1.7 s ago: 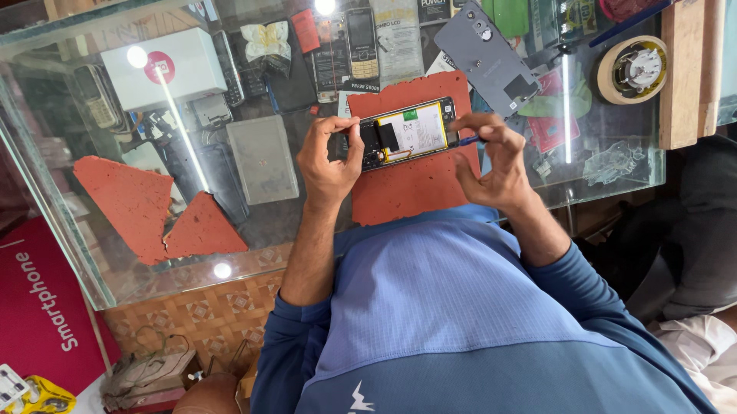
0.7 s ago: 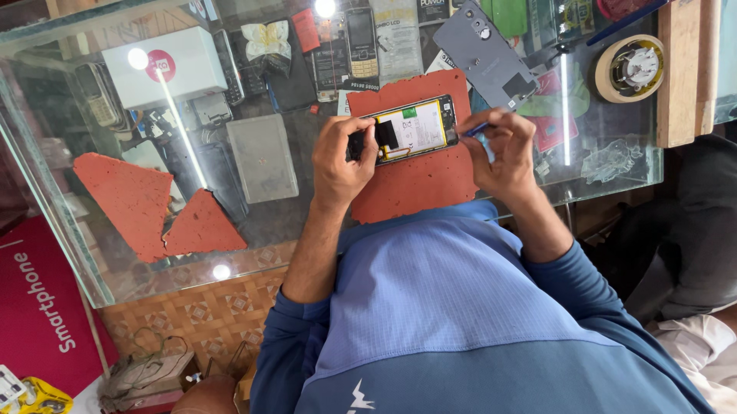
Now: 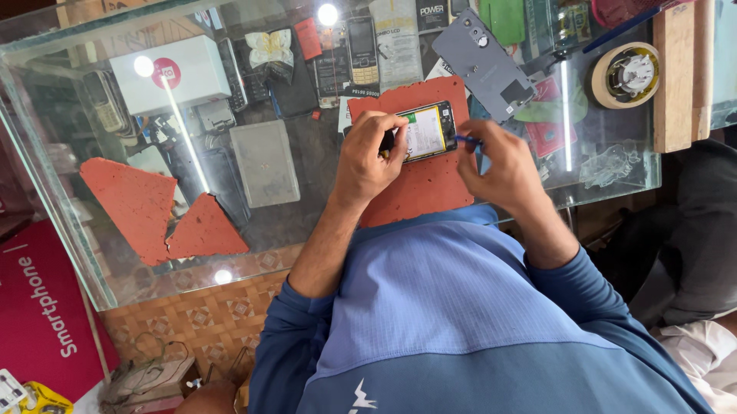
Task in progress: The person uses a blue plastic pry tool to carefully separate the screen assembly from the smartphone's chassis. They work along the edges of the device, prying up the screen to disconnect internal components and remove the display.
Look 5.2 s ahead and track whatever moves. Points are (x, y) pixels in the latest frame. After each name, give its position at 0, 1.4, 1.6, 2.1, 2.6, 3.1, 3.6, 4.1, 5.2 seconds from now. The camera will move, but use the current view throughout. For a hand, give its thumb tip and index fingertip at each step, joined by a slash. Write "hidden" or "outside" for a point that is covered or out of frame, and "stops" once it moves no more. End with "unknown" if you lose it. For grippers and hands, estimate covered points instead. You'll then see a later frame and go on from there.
blue precision screwdriver: (466, 140) (485, 105) (494, 102) (491, 114) (483, 120) (465, 130) (479, 119) (467, 124) (464, 128)
opened smartphone with exposed battery: (400, 137) (401, 172) (401, 172) (407, 141) stops
grey phone back cover: (484, 66) (473, 91) (472, 91) (483, 63) stops
left hand: (405, 130)/(401, 122) (460, 102)/(470, 84) (448, 102)/(452, 86) (406, 184)/(389, 129) (406, 175)/(391, 137) stops
right hand: (469, 153)/(471, 122) (487, 110)/(494, 94) (493, 102)/(497, 85) (477, 124)/(516, 100) (473, 127)/(503, 111) (461, 131)/(476, 121) (460, 126)/(501, 106) (460, 128)/(482, 114) (461, 133)/(482, 116)

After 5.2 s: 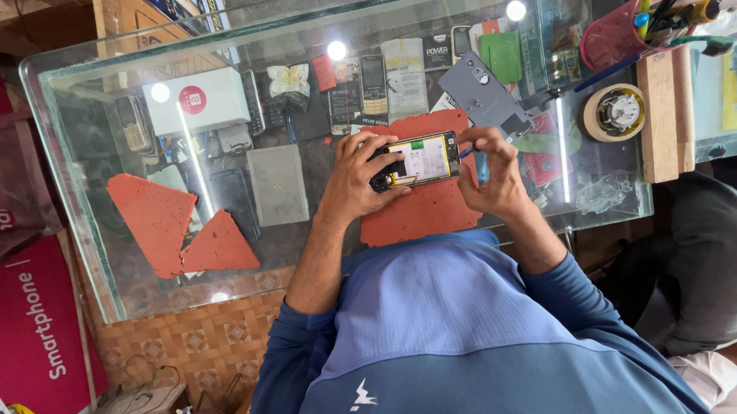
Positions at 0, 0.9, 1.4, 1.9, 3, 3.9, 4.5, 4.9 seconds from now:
blue precision screwdriver: (466, 153) (471, 150) (431, 194) (429, 200) (464, 148) (461, 150) (463, 148) (468, 144)
left hand: (410, 194)/(400, 159) (409, 193)/(399, 158) (409, 193)/(400, 157) (425, 211)/(414, 204) (405, 194)/(367, 132) stops
right hand: (464, 158)/(483, 142) (466, 157)/(488, 136) (466, 167)/(465, 147) (450, 205)/(438, 196) (450, 153)/(475, 146) (458, 154)/(474, 135) (461, 153)/(477, 130) (457, 153)/(482, 127)

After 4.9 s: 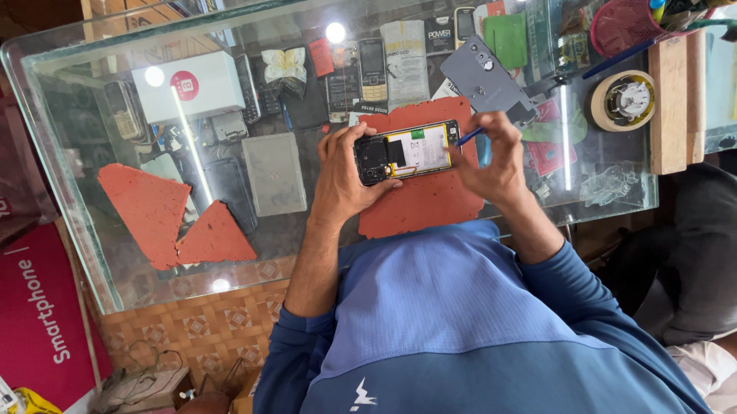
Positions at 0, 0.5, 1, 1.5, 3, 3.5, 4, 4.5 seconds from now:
blue precision screwdriver: (469, 137) (494, 118) (545, 73) (492, 123) (463, 133) (470, 124) (468, 129) (494, 112)
right hand: (457, 146)/(484, 120) (481, 127)/(519, 101) (527, 78)/(538, 71) (478, 133)/(514, 110) (455, 135)/(473, 120) (454, 131)/(480, 110) (464, 136)/(486, 122) (488, 129)/(509, 95)

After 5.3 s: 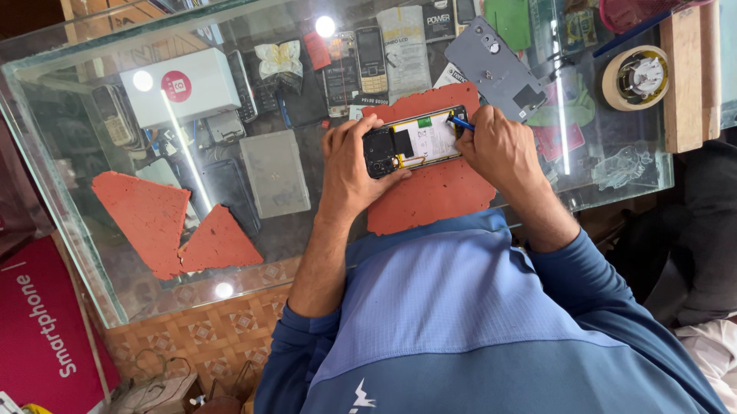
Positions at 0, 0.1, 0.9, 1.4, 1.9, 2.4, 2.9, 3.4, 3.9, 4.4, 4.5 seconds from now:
blue precision screwdriver: (463, 123) (470, 117) (501, 123) (504, 113) (497, 110) (469, 119) (482, 105) (480, 107) (470, 116) stops
left hand: (411, 176)/(373, 116) (409, 176)/(373, 117) (386, 178)/(371, 136) (395, 186)/(370, 127) stops
right hand: (469, 127)/(482, 123) (472, 123)/(485, 119) (487, 133)/(500, 119) (489, 120)/(530, 107) (480, 118)/(521, 102) (467, 121)/(486, 108) (468, 114)/(497, 93) (465, 120)/(498, 94) (469, 119)/(486, 99) (469, 122)/(491, 98) (469, 125)/(496, 100)

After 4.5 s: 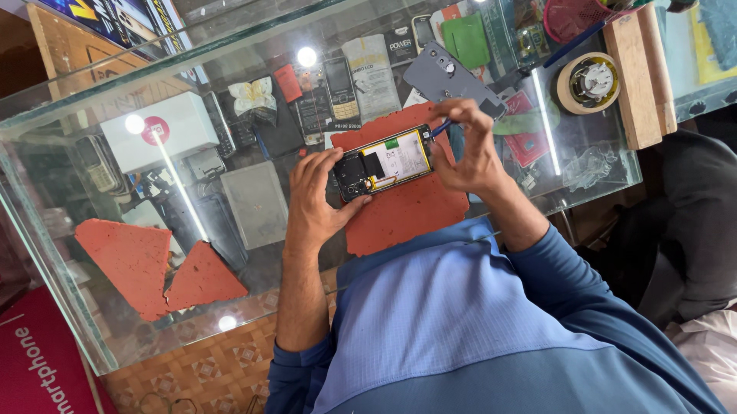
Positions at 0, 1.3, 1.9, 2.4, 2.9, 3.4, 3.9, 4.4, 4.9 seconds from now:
blue precision screwdriver: (440, 128) (426, 133) (437, 124) (429, 130) (432, 127) (442, 118) (432, 124) (433, 145) (465, 114)
right hand: (438, 139)/(457, 114) (426, 140)/(438, 118) (422, 129)/(444, 107) (430, 140)/(441, 113) (427, 132)/(443, 103) (430, 127)/(450, 99) (432, 135)/(444, 111) (442, 138)/(443, 111) (453, 125)/(487, 102)

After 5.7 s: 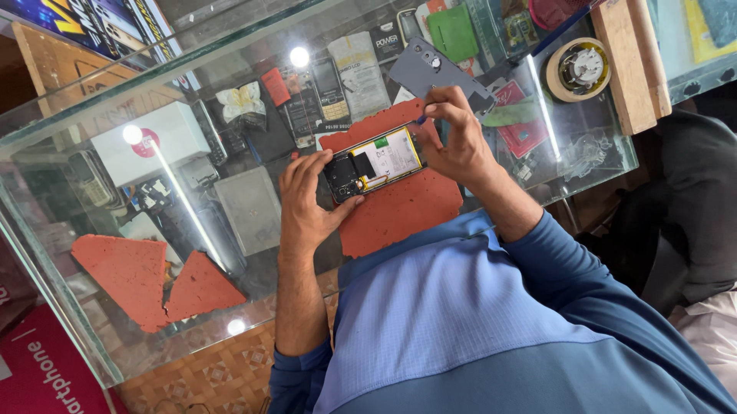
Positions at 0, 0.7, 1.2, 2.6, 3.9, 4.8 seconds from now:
right hand: (417, 124)/(433, 104) (416, 120)/(434, 96) (428, 128)/(437, 105) (424, 117)/(436, 86) (407, 122)/(407, 102) (413, 117)/(419, 89)

